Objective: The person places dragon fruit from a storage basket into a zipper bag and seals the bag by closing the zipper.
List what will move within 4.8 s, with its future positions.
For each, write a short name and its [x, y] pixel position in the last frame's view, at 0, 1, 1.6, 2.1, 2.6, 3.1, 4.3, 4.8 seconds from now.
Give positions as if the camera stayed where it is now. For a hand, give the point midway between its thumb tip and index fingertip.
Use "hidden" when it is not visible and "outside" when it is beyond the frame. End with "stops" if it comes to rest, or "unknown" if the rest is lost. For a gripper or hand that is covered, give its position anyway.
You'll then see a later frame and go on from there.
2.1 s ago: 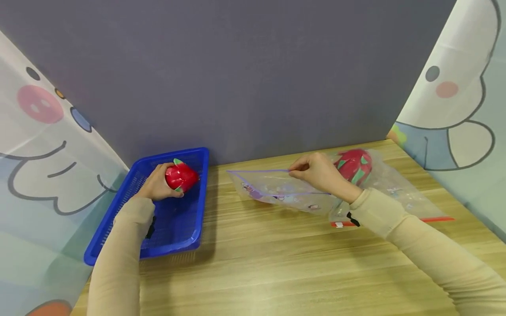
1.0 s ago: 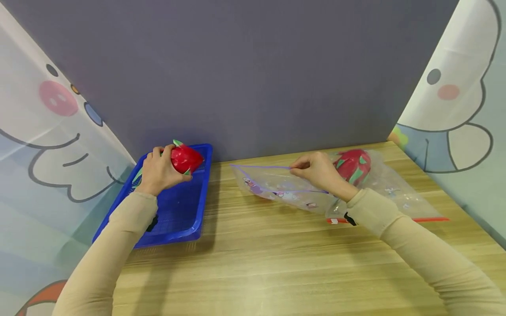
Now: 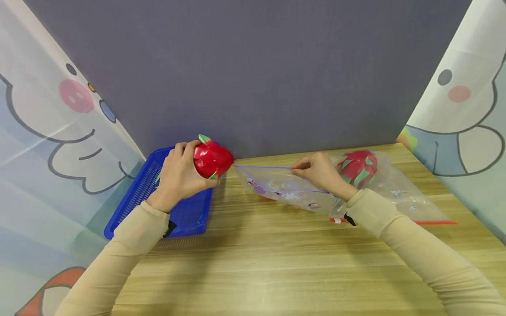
red toy dragon fruit with green leaves: [208, 160] [255, 172] [260, 177] [262, 179] [265, 190] [269, 198] [266, 178] [263, 174]
clear cartoon-printed bag with purple zipper: [285, 187] [295, 193] [298, 195] [298, 187] [294, 181] [292, 181] [291, 184] [289, 184]
left hand: [204, 161] [254, 174] [260, 181] [261, 182] [265, 193] [270, 203] [268, 181] [266, 174]
right hand: [292, 172] [282, 173] [282, 167] [281, 163] [280, 158] [280, 158] [273, 159] [272, 162]

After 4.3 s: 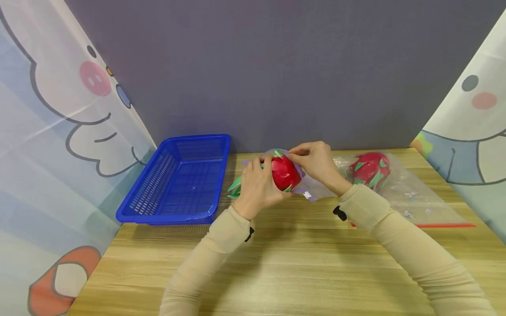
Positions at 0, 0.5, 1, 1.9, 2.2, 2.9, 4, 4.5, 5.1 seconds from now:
red toy dragon fruit with green leaves: [280, 173] [277, 168] [285, 169] [290, 173] [291, 177] [293, 175] [303, 182] stops
left hand: [282, 176] [280, 169] [288, 172] [293, 167] [293, 169] [291, 174] [272, 180] [280, 180] [275, 170]
right hand: [289, 155] [287, 157] [292, 154] [300, 148] [306, 148] [311, 143] [316, 147] [318, 147] [323, 152]

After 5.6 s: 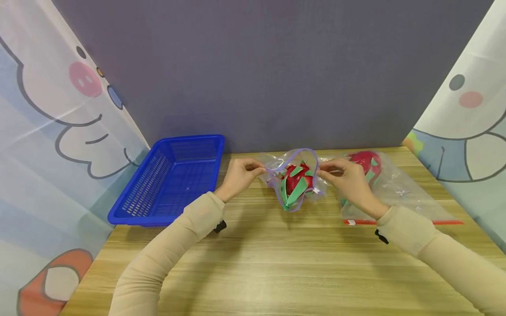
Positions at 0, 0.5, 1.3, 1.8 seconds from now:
red toy dragon fruit with green leaves: [296, 181] [296, 181] [298, 170] hidden
clear cartoon-printed bag with purple zipper: [295, 176] [295, 176] [293, 165] hidden
left hand: [265, 170] [264, 170] [258, 155] unknown
right hand: [320, 172] [316, 190] [330, 165] unknown

